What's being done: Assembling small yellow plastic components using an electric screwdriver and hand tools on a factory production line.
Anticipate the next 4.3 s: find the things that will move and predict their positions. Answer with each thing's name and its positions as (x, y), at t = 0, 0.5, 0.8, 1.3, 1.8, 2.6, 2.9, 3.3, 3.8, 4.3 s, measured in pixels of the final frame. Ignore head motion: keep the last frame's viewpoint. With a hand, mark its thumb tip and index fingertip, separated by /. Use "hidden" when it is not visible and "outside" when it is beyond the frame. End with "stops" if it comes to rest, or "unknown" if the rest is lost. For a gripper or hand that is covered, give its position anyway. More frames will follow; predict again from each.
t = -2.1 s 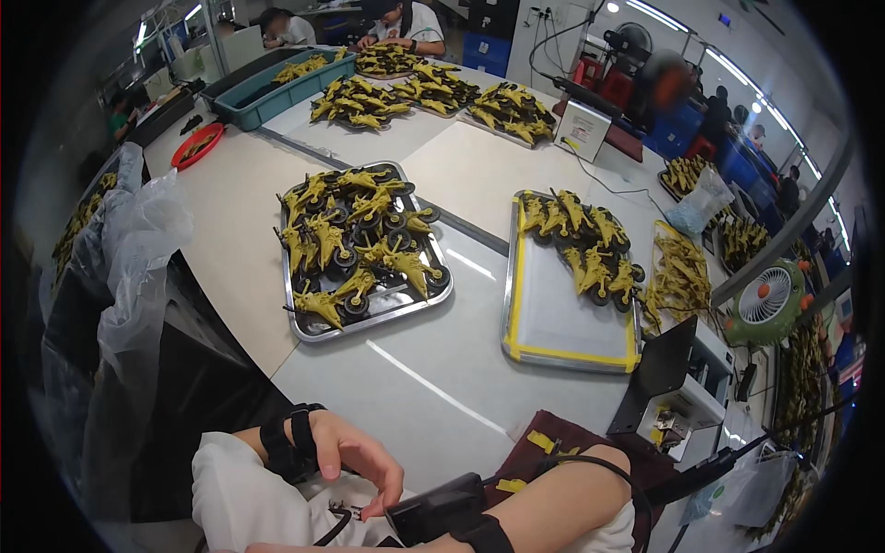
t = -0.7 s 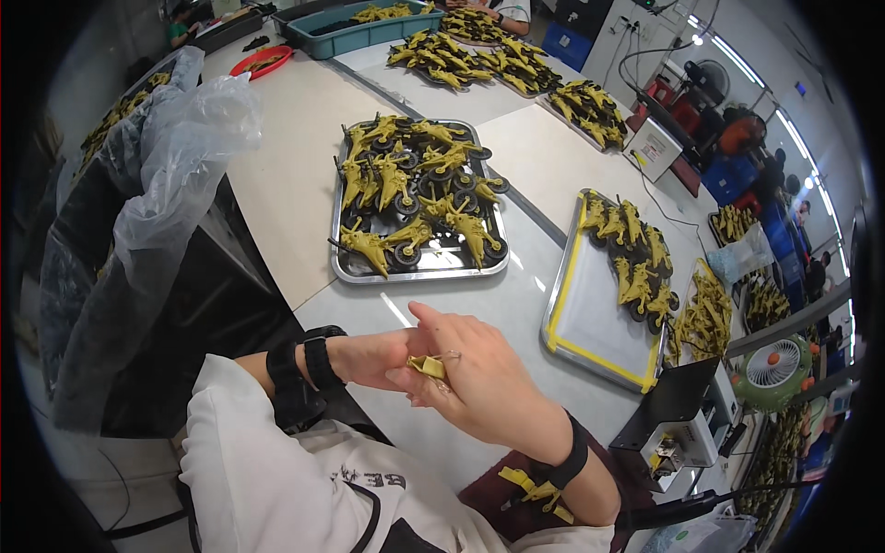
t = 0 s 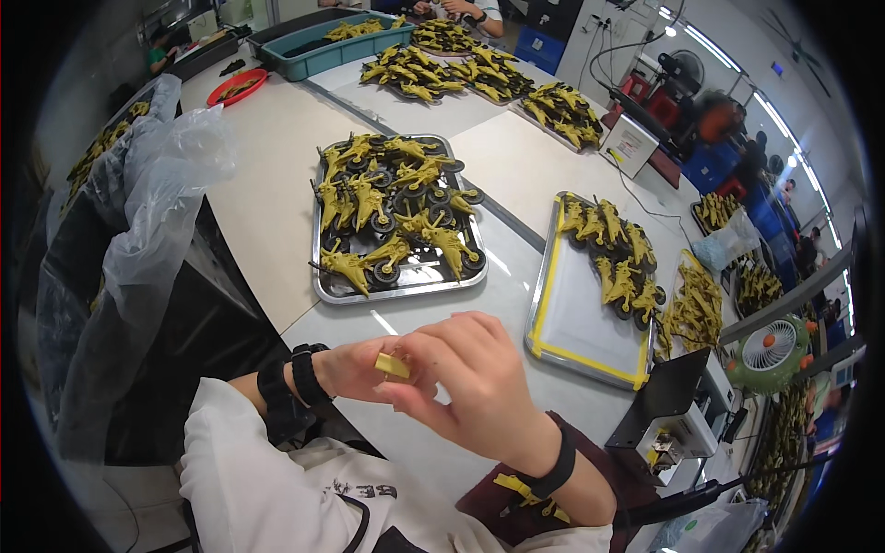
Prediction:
left hand: (385, 355)/(426, 362) (357, 318)/(412, 388) (379, 349)/(429, 407) (381, 360)/(432, 408) (381, 357)/(429, 405) (377, 360)/(425, 405) (371, 356)/(421, 400) (370, 353)/(418, 396) (376, 358)/(423, 400) (378, 360)/(427, 403)
right hand: (388, 391)/(405, 346) outside/(238, 552) outside outside outside/(202, 548) outside/(186, 529) outside/(206, 550) outside outside outside

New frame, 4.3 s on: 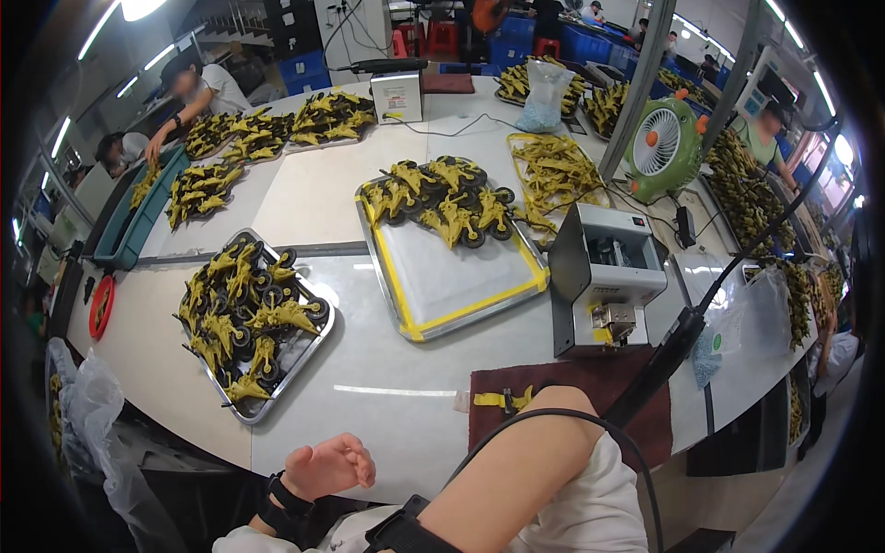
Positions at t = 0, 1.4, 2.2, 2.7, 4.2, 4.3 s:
left hand: (295, 443)/(357, 447) (313, 438)/(372, 446) (428, 438)/(444, 401) (508, 459)/(540, 391) (524, 419)/(531, 389) (523, 420)/(530, 390)

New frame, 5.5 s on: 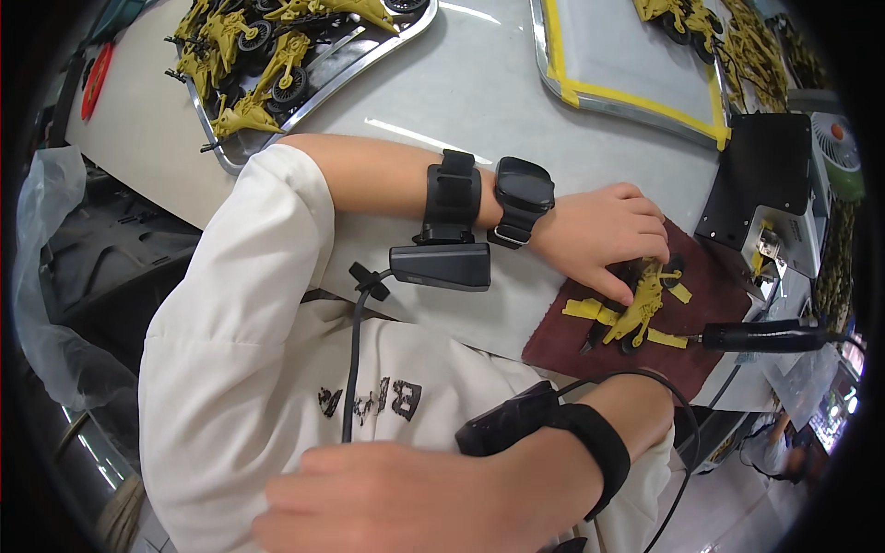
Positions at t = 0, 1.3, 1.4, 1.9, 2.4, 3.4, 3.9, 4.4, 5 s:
black electric screwdriver: (763, 337) (763, 337) (763, 337) (763, 337) (763, 337) (827, 378) (840, 343) (776, 389) (782, 354)
left hand: (625, 302)/(659, 262) (616, 284)/(663, 262) (634, 274)/(670, 245) (639, 298)/(652, 288) (623, 313)/(688, 257) (595, 332)/(666, 254) (596, 336)/(674, 260) stops
right hand: outside (404, 394)/(373, 356) (426, 323)/(400, 276) (430, 272)/(447, 195) (792, 353)/(801, 356) unknown

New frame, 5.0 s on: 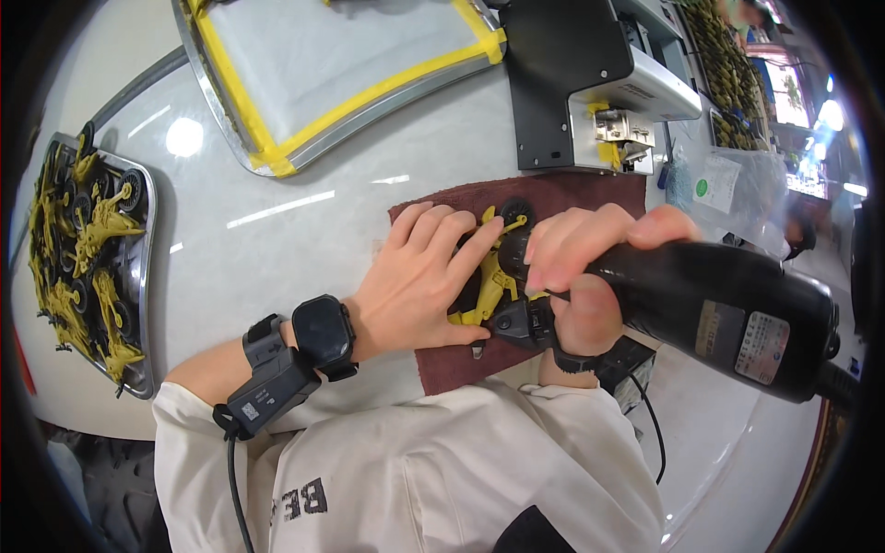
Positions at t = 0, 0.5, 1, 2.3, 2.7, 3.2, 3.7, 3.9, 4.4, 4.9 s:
black electric screwdriver: (671, 294) (769, 180) (703, 321) (684, 290) (772, 187) (727, 293) (696, 216) (693, 208) (768, 161) (690, 379)
yellow toy motorcycle: (495, 274) (495, 264) (496, 259) (495, 261) (495, 268) (494, 265) (498, 263) (495, 262) (492, 259) (490, 242)
left hand: (479, 329)/(503, 222) (474, 323)/(496, 218) (476, 324)/(499, 222) (477, 326)/(500, 225) (478, 326)/(499, 229) (478, 324)/(498, 221) (484, 328)/(501, 221) (483, 327)/(506, 217) (474, 320)/(503, 218) (477, 298)/(501, 203)
right hand: (581, 306)/(642, 215) (756, 134)/(774, 118) (693, 337)/(746, 224) (615, 292)/(671, 222) (778, 139)/(787, 129) (708, 263)/(745, 187) (643, 185)/(681, 129) (605, 181)/(650, 121) (766, 121)/(767, 105) (655, 399)/(727, 292)

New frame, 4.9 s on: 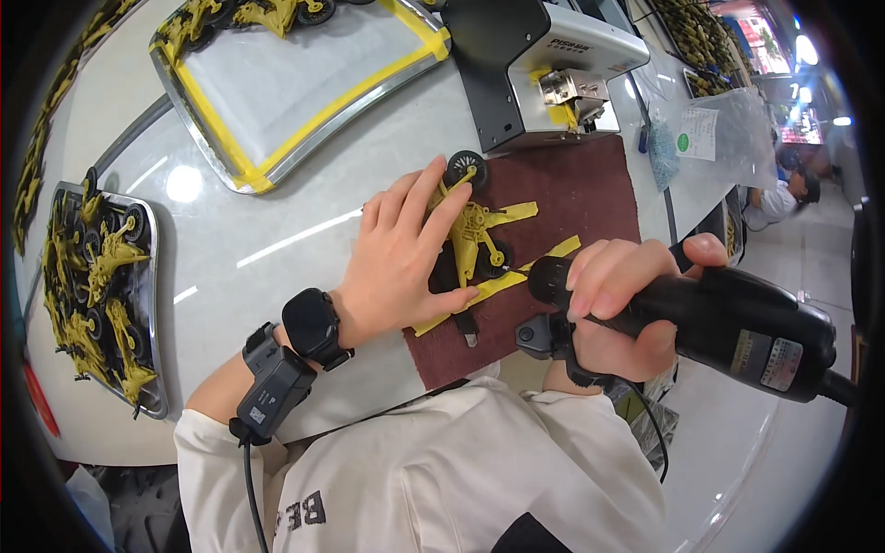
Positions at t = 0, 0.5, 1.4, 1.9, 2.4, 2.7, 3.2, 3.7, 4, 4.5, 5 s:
black electric screwdriver: (684, 315) (675, 297) (647, 271) (731, 225) (712, 200) (673, 319) (633, 326) (598, 338) (699, 251) (644, 162) (644, 162)
left hand: (467, 287)/(470, 186) (466, 289)/(469, 193) (466, 290)/(470, 192) (465, 293)/(469, 197) (467, 293)/(459, 179) (468, 301)/(466, 181) (460, 297)/(468, 191) (457, 287)/(466, 188) (454, 286)/(443, 168) (392, 211)/(398, 182) (397, 200)/(391, 180)
right hand: (649, 346)/(708, 216) (670, 321)/(719, 216) (623, 277)/(673, 201) (784, 217)/(785, 167) (708, 173)/(719, 104) (663, 353)/(706, 210) (542, 349)/(649, 249) (507, 369)/(573, 292) (730, 233)/(726, 186) (667, 216)/(683, 187) (563, 158)/(576, 136)

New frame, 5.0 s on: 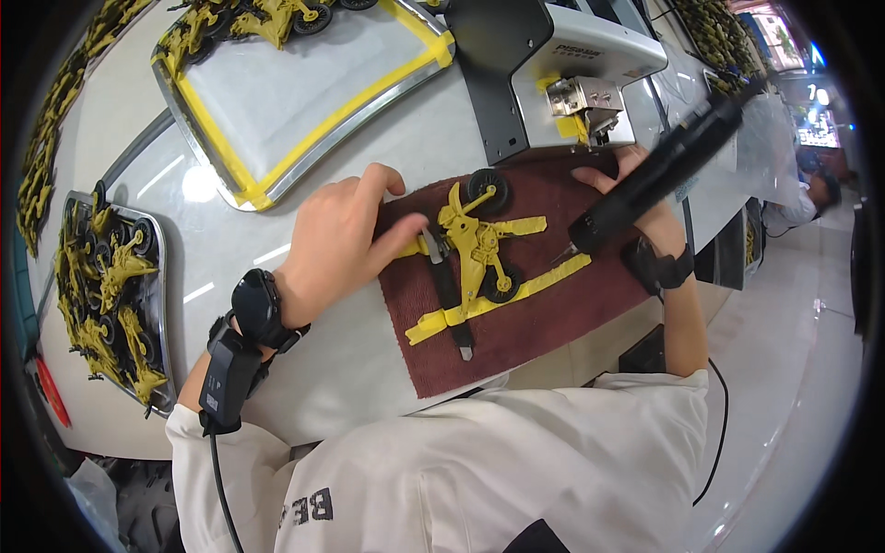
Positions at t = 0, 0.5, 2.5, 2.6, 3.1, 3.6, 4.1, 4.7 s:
black electric screwdriver: (658, 173) (658, 173) (724, 295) (723, 289) (723, 282) (712, 266) (714, 283) (741, 99)
left hand: (399, 212)/(393, 192) (409, 177)/(396, 165) (441, 332)/(430, 226) (441, 333)/(431, 228) (439, 357)/(412, 251) (298, 53)/outside (459, 295)/(484, 193) (481, 330)/(472, 202)
right hand: (577, 165)/(591, 141) (602, 166)/(588, 156) (763, 326)/(758, 236) (755, 306)/(747, 227) (734, 264)/(751, 232) (712, 248)/(734, 222) (729, 263)/(740, 238) (832, 146)/(743, 31)

